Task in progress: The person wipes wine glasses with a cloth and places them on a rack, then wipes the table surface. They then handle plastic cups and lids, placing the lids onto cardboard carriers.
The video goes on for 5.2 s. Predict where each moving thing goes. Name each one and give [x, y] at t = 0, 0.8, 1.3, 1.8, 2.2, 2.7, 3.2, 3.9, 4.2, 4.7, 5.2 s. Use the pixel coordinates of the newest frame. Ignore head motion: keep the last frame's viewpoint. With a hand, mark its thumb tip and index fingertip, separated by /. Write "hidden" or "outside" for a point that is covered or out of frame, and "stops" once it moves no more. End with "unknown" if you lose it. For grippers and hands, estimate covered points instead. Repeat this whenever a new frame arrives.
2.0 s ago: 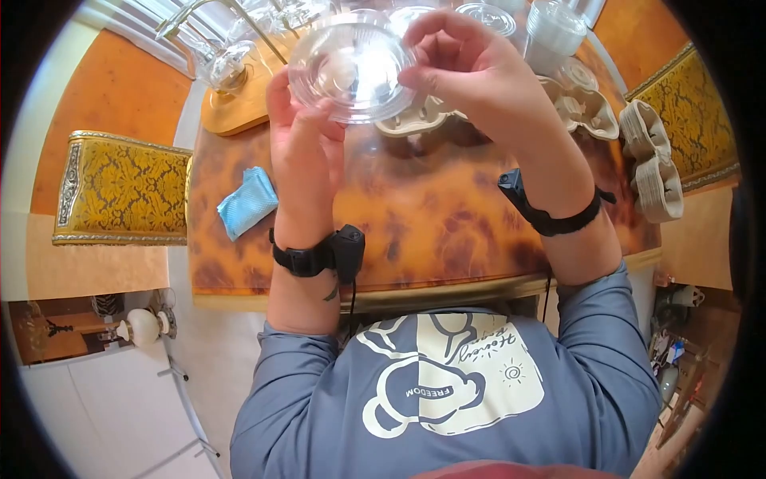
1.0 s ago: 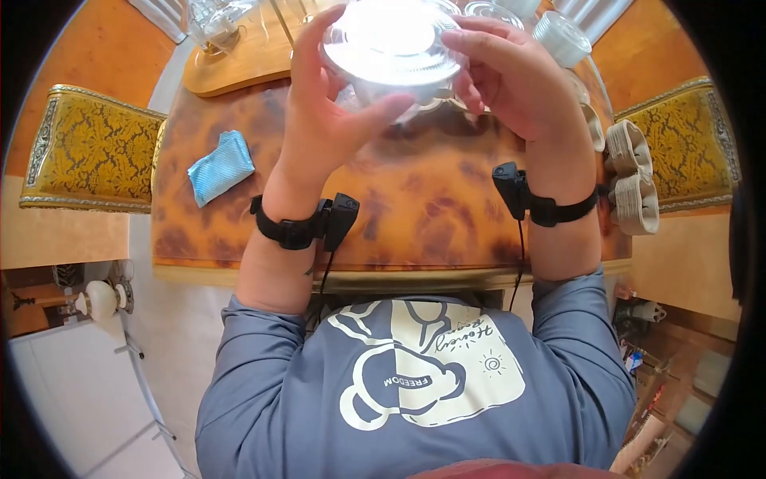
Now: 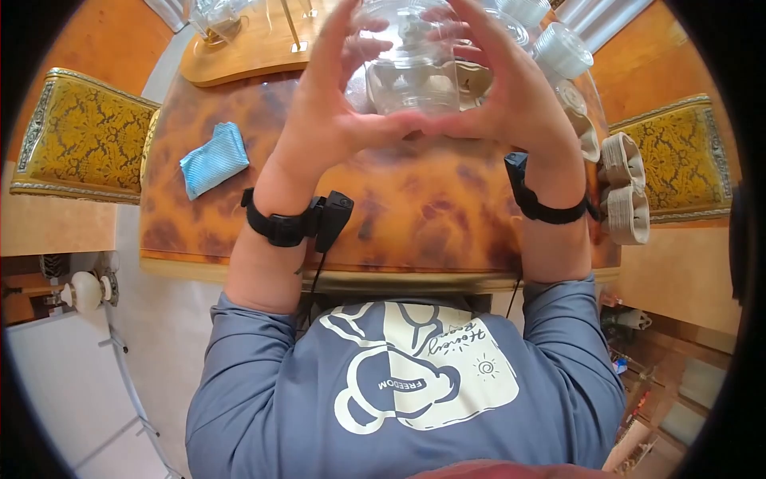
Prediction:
clear plastic cup: hidden hidden hidden hidden hidden [542, 9] [548, 3] outside [505, 75] outside outside
clear plastic lid: hidden hidden hidden hidden hidden hidden hidden [592, 64] [635, 29] outside outside
cardboard two-cup carrier: [449, 86] [419, 98] [424, 95] [443, 92] stops
left hand: [423, 134]/[360, 3] [384, 115]/[366, 79] [378, 114]/[372, 100] [539, 27]/[511, 6] outside [542, 4]/[533, 0] outside [535, 1]/outside [443, 46]/[461, 26] [401, 21]/[370, 9] outside
right hand: [427, 129]/outside [424, 82]/[428, 56] [436, 93]/[425, 76] [515, 138]/[519, 123] [616, 126]/[616, 128] [601, 103]/[601, 100] [568, 98]/[572, 97] [591, 64]/[603, 72] [648, 45]/[624, 6] [428, 27]/outside outside

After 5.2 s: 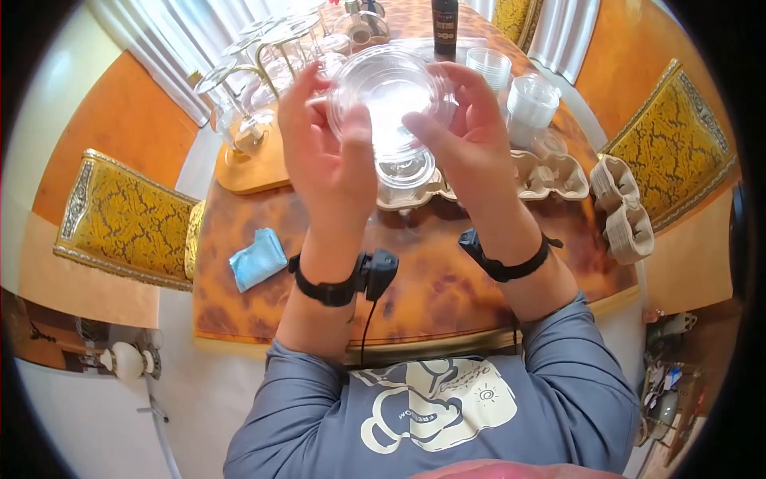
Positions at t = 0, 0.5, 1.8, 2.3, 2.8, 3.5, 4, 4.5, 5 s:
clear plastic cup: [390, 102] [408, 99] [407, 113] [408, 76] [409, 69] [412, 82] [417, 93] [433, 83] [431, 85]
clear plastic lid: [391, 99] [409, 100] [407, 119] [397, 108] [408, 95] [414, 110] [415, 122] [434, 114] [432, 95]
left hand: [356, 122]/[317, 66] [368, 93]/[360, 64] [391, 100]/[381, 77] [392, 97]/[365, 73] [375, 100]/[356, 63] [377, 105]/[362, 90] [404, 123]/[389, 98] [385, 131]/[389, 126] [403, 125]/[389, 102]
right hand: [404, 122]/[426, 70] [441, 100]/[444, 65] [445, 105]/[446, 75] [438, 121]/[447, 97] [442, 112]/[458, 96] [455, 116]/[465, 100] [449, 138]/[462, 117] [482, 123]/[494, 120] [499, 102]/[500, 62]

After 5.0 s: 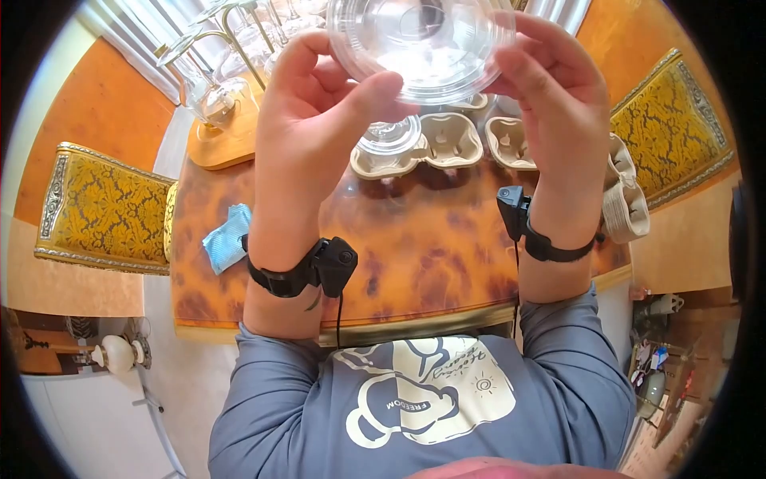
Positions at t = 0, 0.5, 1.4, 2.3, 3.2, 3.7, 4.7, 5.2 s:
clear plastic cup with lid: [389, 135] [389, 135] [389, 135] [409, 120] [380, 98] hidden hidden [384, 100]
clear plastic cup: [419, 34] [463, 106] [453, 132] [464, 116] [439, 99] stops
clear plastic lid: [420, 43] [464, 88] [453, 114] [468, 98] [440, 83] stops
clear plastic cup: hidden hidden hidden hidden hidden [520, 40] [495, 27] [520, 21]
cardboard two-cup carrier: [418, 146] [418, 146] [418, 146] [433, 138] [408, 121] stops
left hand: [384, 76]/[368, 51] [430, 115]/[408, 67] [409, 150]/[413, 88] [390, 161]/[376, 142] [372, 142]/[362, 140] [442, 103]/[429, 95] [479, 18]/[476, 17] [455, 32]/[452, 26]
right hand: [501, 55]/[501, 13] [509, 78]/[496, 59] [473, 170]/[497, 122] [483, 156]/[496, 123] [454, 142]/[449, 97] [548, 144]/[549, 140] [549, 65]/[547, 59] [539, 67]/[535, 59]

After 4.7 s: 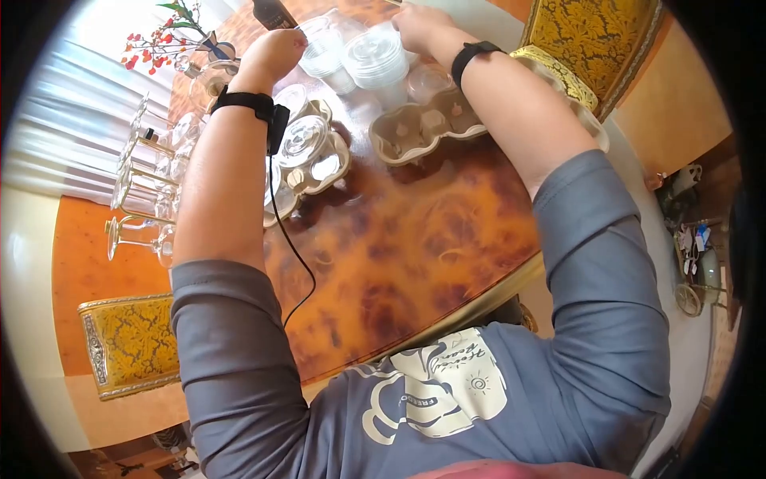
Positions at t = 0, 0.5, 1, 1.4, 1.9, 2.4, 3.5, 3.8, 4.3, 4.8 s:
clear plastic cup: [321, 42] [221, 121] [240, 289] [239, 317] [244, 324] [182, 291] [169, 220] [165, 226] [158, 227] [171, 210]
clear plastic lid: hidden [369, 23] [366, 24] [368, 26] outside [179, 264] [185, 226] [181, 234] [183, 235] [193, 219]
left hand: [302, 45]/[303, 43] [217, 155]/[216, 147] [234, 300]/[230, 296] [242, 321]/[235, 315] [236, 292]/[238, 291] [186, 291]/[190, 288] [166, 251]/[153, 227] [166, 257]/[153, 236] [175, 250]/[153, 234] [191, 234]/[166, 227]
right hand: [406, 31]/[403, 25] [400, 39]/[394, 31] [392, 44]/[386, 34] [389, 34]/[389, 29] outside [224, 287]/[208, 266] [205, 204]/[191, 178] [202, 213]/[190, 188] [209, 221]/[189, 198] [227, 202]/[220, 186]

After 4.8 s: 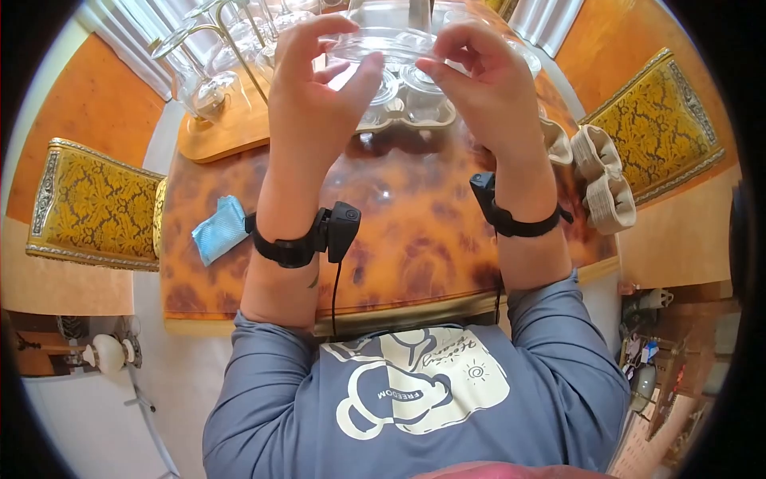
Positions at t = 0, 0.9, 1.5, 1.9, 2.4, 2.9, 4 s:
clear plastic cup: [385, 19] [399, 34] [424, 68] [421, 74] [454, 108] [498, 118] [503, 108]
clear plastic lid: [383, 47] [398, 39] [400, 40] [415, 35] [458, 62] [502, 103] [508, 88]
cardboard two-cup carrier: [553, 141] [553, 141] [553, 141] [553, 141] [553, 141] [553, 141] [507, 148]
left hand: [375, 55]/[346, 28] [375, 57]/[350, 24] [348, 50]/[370, 37] [447, 139]/[393, 0] [445, 159]/[435, 36] [445, 176]/[443, 131] [432, 165]/[434, 131]
right hand: [427, 63]/[440, 46] [453, 49]/[454, 18] [425, 116]/outside [431, 103]/[432, 6] [467, 96]/[469, 62] [496, 125]/[504, 97] [505, 153]/[529, 97]

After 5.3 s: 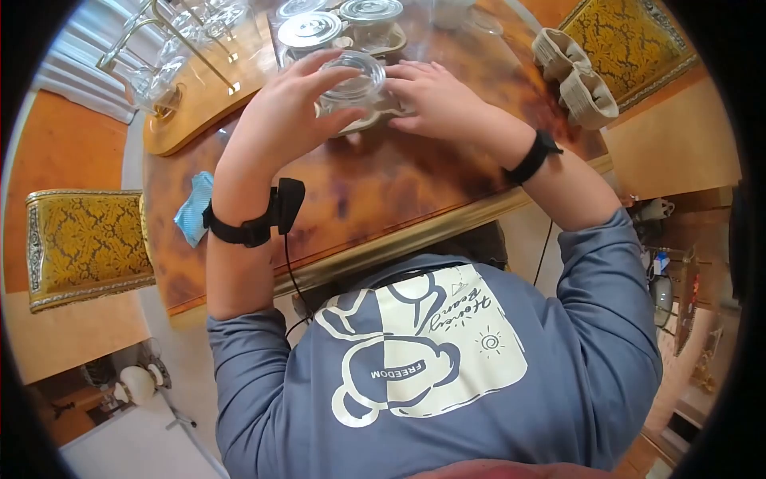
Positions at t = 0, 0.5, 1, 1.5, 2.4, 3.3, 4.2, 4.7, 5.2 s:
clear plastic cup: [352, 91] [327, 79] stops
clear plastic lid: [351, 75] [324, 65] [327, 71] stops
clear plastic lid: [483, 22] [483, 22] [483, 22] [483, 22] [489, 18] outside outside outside outside
cardboard two-cup carrier: [377, 108] [355, 94] [366, 87] stops
left hand: [355, 107]/[362, 73] [323, 123]/[335, 67] [342, 108]/[340, 53] outside outside [280, 13]/[289, 7] outside outside outside
right hand: [398, 118]/[384, 84] [383, 102]/[361, 71] [445, 51]/[452, 47] [477, 26]/[477, 21] [479, 24]/[493, 18] outside [334, 8]/outside outside outside

